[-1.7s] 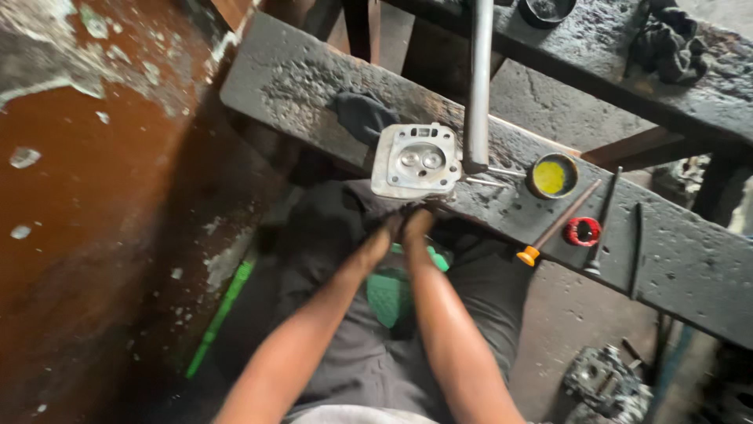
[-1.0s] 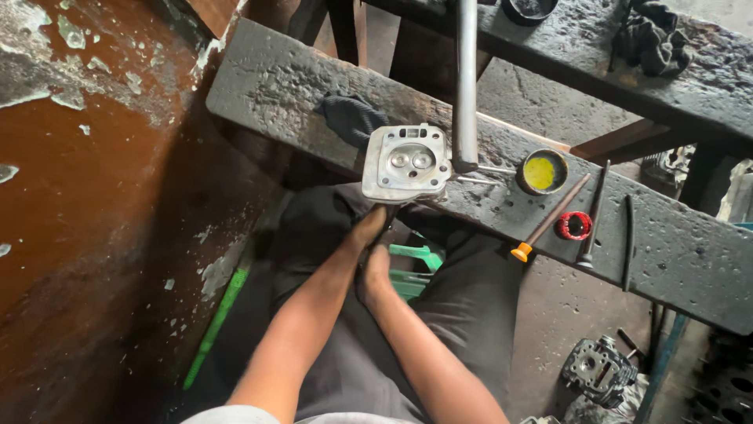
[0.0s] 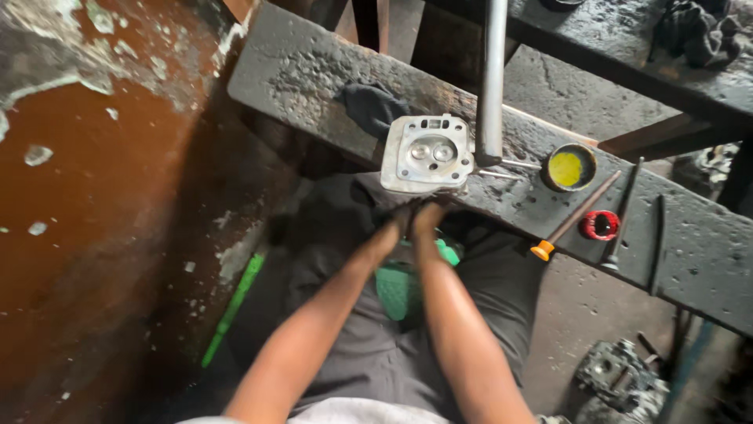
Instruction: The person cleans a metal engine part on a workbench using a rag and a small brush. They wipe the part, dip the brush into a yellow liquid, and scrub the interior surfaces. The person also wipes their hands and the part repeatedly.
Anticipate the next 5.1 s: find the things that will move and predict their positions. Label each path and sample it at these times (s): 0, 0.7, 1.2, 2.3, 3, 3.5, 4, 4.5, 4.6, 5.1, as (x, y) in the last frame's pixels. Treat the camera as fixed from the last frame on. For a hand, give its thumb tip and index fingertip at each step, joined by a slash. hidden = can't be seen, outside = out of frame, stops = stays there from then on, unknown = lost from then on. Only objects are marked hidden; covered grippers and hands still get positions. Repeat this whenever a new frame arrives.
left hand: (400, 209)/(417, 212) (399, 197)/(415, 196) (399, 198)/(414, 196) (399, 219)/(415, 219) (399, 210)/(410, 212) (402, 217)/(417, 215) (404, 223)/(418, 220) (402, 223)/(417, 219) (402, 208)/(414, 205) (401, 202)/(413, 204)
right hand: (428, 199)/(414, 196) (430, 200)/(416, 193) (424, 206)/(410, 200) (450, 185)/(438, 178) (424, 206)/(415, 201) (444, 200)/(435, 193) (459, 189)/(452, 182) (457, 183)/(445, 178) (441, 194)/(427, 191) (426, 201)/(410, 201)

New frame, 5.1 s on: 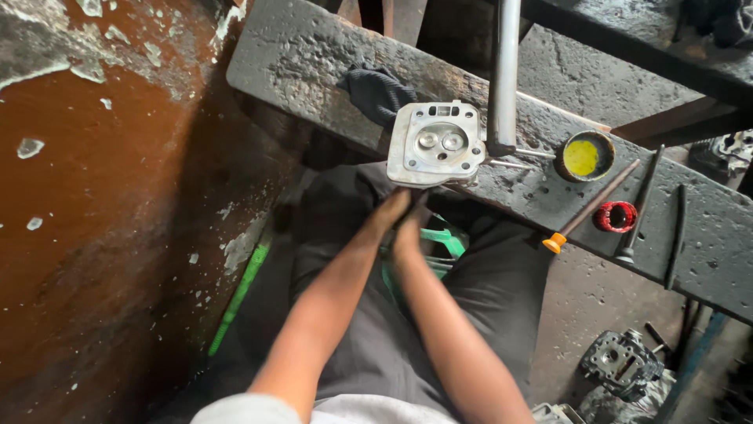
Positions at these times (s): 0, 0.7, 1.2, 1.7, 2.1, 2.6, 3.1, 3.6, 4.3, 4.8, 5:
left hand: (410, 189)/(422, 192) (404, 206)/(419, 206) (400, 199)/(417, 198) (407, 211)/(422, 209) (405, 211)/(419, 210) (408, 211)/(423, 211) (413, 213)/(425, 203) (411, 206)/(425, 202) unknown
right hand: (435, 189)/(419, 189) (457, 170)/(440, 167) (464, 166)/(446, 162) (469, 172)/(451, 165) (468, 170)/(450, 162) (475, 167)/(458, 158) (465, 174)/(450, 164) (455, 186)/(440, 176) (459, 172)/(445, 163) (467, 174)/(453, 165) (435, 194)/(422, 187)

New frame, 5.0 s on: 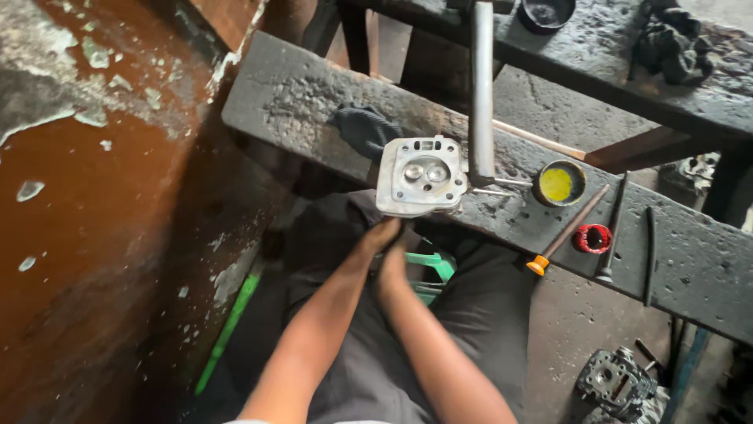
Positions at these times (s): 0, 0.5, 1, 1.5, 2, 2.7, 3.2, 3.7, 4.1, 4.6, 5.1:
right hand: (423, 217)/(411, 210) (417, 219)/(404, 213) (427, 215)/(417, 208) (434, 210)/(422, 202) (431, 206)/(416, 201) (434, 201)/(426, 194) (431, 207)/(421, 201) (426, 218)/(414, 211) (425, 218)/(414, 212) (434, 212)/(421, 205) (421, 213)/(407, 209)

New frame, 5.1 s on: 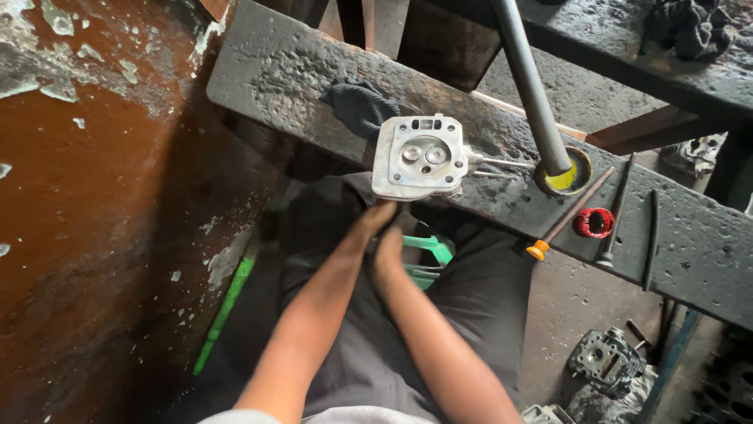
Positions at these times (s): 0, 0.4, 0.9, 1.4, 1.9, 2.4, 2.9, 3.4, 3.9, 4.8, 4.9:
silver cylinder head: (419, 157) (419, 157) (419, 157) (419, 157) (419, 157) (419, 157) (419, 157) (416, 212) (419, 172) (426, 159) (426, 159)
steel engine valve: (411, 153) (412, 156) (417, 155) (415, 155) (418, 153) (419, 154) (416, 152) (405, 220) (411, 171) (418, 159) (420, 153)
left hand: (392, 193)/(404, 194) (390, 198)/(404, 201) (396, 194)/(410, 196) (397, 192)/(412, 197) (400, 192)/(414, 198) (397, 193)/(413, 200) (393, 199)/(411, 207) (353, 195)/(385, 187) (343, 167)/(349, 149) (401, 201)/(411, 200) (397, 211)/(409, 208)
right hand: (423, 197)/(409, 193) (425, 197)/(411, 193) (411, 207)/(398, 205) (411, 212)/(395, 212) (414, 212)/(399, 209) (415, 209)/(399, 204) (424, 191)/(416, 186) (421, 192)/(408, 180) (434, 203)/(424, 188) (418, 209)/(409, 200) (438, 193)/(431, 184)

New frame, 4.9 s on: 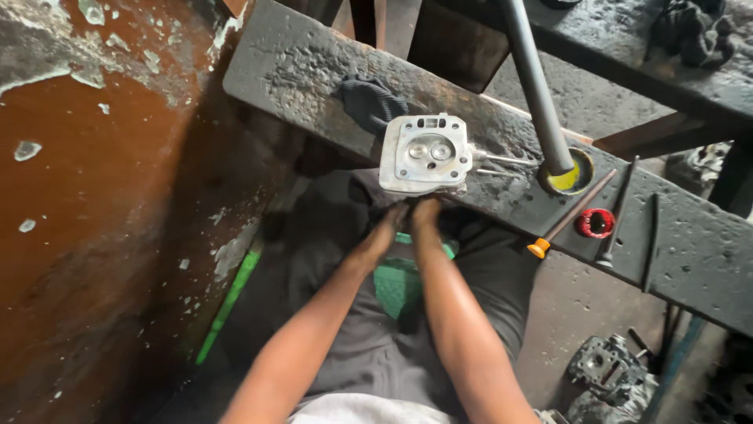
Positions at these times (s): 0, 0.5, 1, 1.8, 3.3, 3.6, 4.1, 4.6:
silver cylinder head: (425, 154) (425, 154) (425, 154) (421, 143) (410, 154) stops
dark blue-grey knit rag: (371, 104) (371, 104) (371, 104) (371, 104) (371, 104) (371, 104) (371, 104) (356, 93)
long black rubber hose: hidden hidden hidden (436, 201) (458, 261) (556, 213) (517, 158) (518, 172)
steel engine valve: (416, 150) (414, 152) (415, 146) (406, 150) (398, 151) (396, 154) (402, 149) (402, 149)
left hand: (395, 207)/(407, 205) (392, 212)/(407, 209) (388, 217)/(402, 217) (437, 172)/(386, 129) (418, 186)/(381, 120) (413, 194)/(369, 119) (364, 139)/(339, 102) (350, 96)/(345, 83)
right hand: (435, 189)/(428, 181) (445, 179)/(438, 172) (439, 178)/(431, 173) (447, 215)/(444, 224) (496, 296)/(493, 284) (564, 261)/(565, 237) (525, 203)/(532, 185) (490, 260)/(504, 243)

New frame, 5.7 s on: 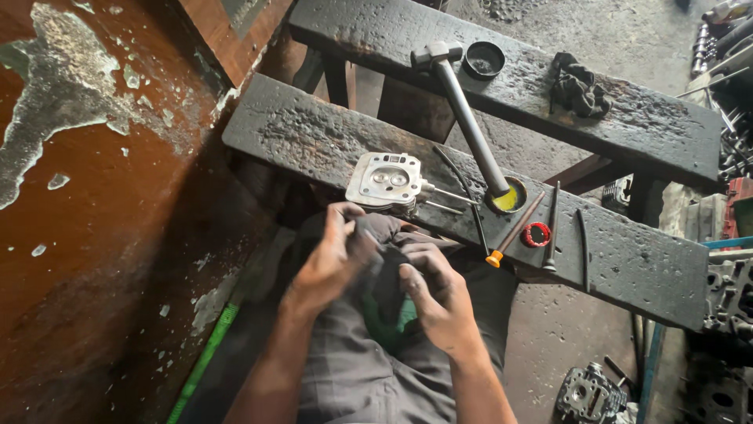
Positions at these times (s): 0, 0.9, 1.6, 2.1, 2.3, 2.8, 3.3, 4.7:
dark blue-grey knit rag: (382, 261) (439, 294) (408, 154) (371, 174) (384, 131) (410, 168) (449, 258) (423, 305)
steel engine valve: (380, 178) (378, 184) (369, 176) (363, 149) (360, 138) (385, 131) (443, 222) (395, 283)
left hand: (374, 238)/(368, 216) (355, 197)/(378, 203) (343, 188)/(368, 182) (353, 192)/(371, 191) (361, 197)/(377, 193) (354, 204)/(353, 196) (383, 276)/(383, 271) (376, 239)/(373, 262)
right hand: (403, 271)/(399, 267) (450, 311)/(439, 286) (408, 162)/(413, 159) (372, 171)/(385, 173) (375, 142)/(389, 140) (421, 182)/(402, 155) (465, 277)/(462, 250) (412, 320)/(411, 311)

